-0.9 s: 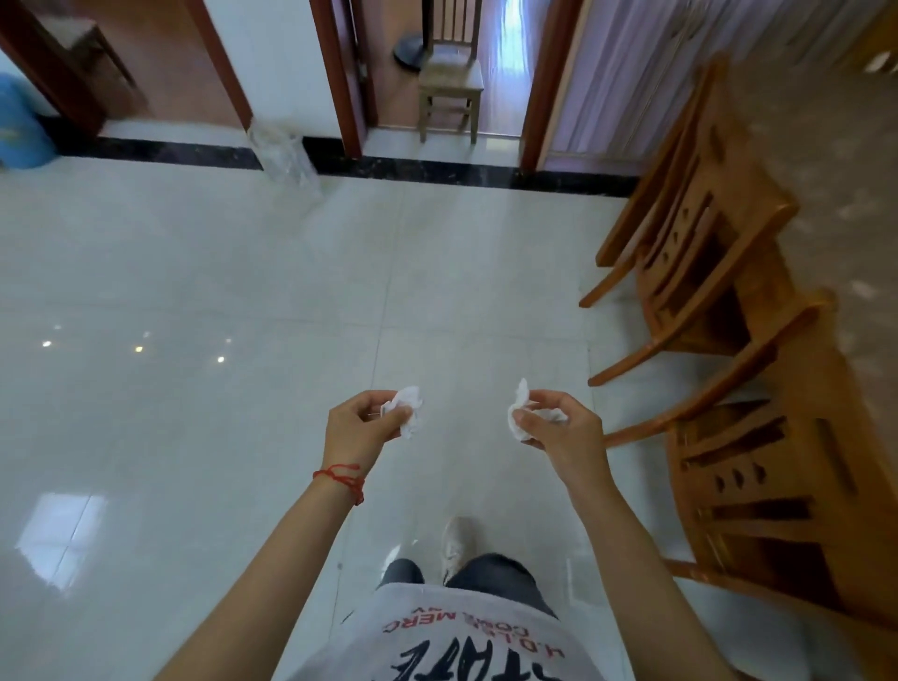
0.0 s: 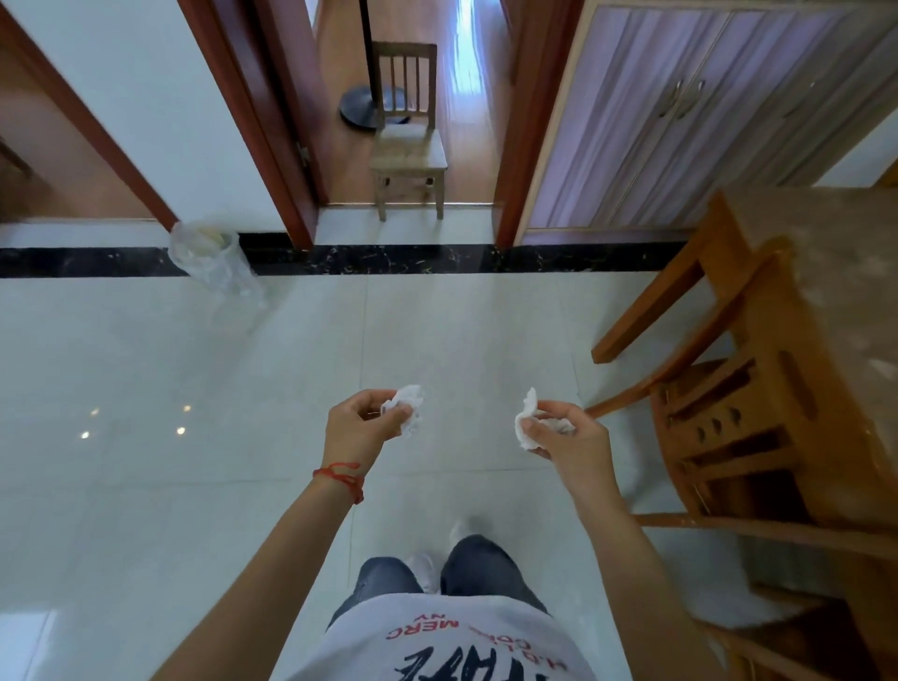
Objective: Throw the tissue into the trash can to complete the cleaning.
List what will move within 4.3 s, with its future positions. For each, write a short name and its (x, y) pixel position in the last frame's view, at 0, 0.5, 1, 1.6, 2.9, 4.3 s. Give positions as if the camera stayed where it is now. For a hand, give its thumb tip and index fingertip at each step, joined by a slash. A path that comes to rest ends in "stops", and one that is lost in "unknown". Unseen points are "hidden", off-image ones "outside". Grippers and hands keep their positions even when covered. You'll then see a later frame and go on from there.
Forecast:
crumpled white tissue: (406, 407) (447, 227) (458, 108) (507, 47) (687, 49) outside
crumpled white tissue: (532, 423) (539, 243) (529, 140) (557, 79) (700, 88) outside
left hand: (408, 404)/(406, 395) (449, 225)/(447, 219) (460, 109)/(459, 103) (510, 48)/(510, 38) (689, 46)/(695, 48) outside
right hand: (522, 419)/(531, 403) (531, 233)/(538, 225) (522, 128)/(529, 124) (550, 70)/(557, 61) (698, 77)/(703, 87) outside

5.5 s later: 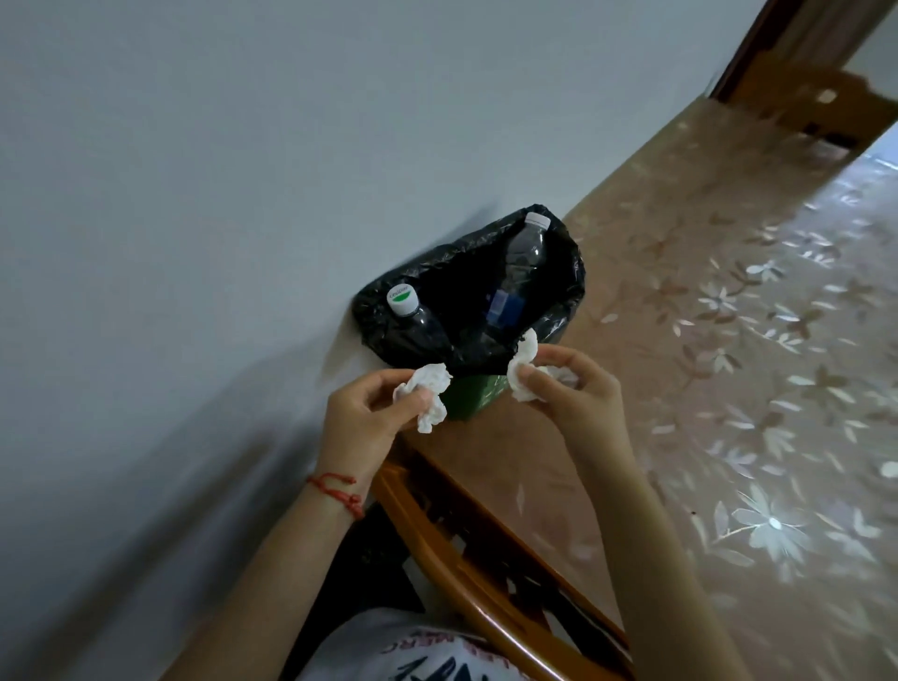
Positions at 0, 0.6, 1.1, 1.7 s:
crumpled white tissue: (428, 393) (421, 377) (442, 384) (482, 296)
crumpled white tissue: (529, 369) (482, 301) (459, 336) (459, 336)
left hand: (432, 390)/(429, 374) (425, 373)/(422, 358) (444, 382)/(442, 367) (485, 290)/(480, 279)
right hand: (516, 369)/(523, 354) (492, 293)/(510, 272) (511, 406)/(530, 378) (508, 453)/(524, 422)

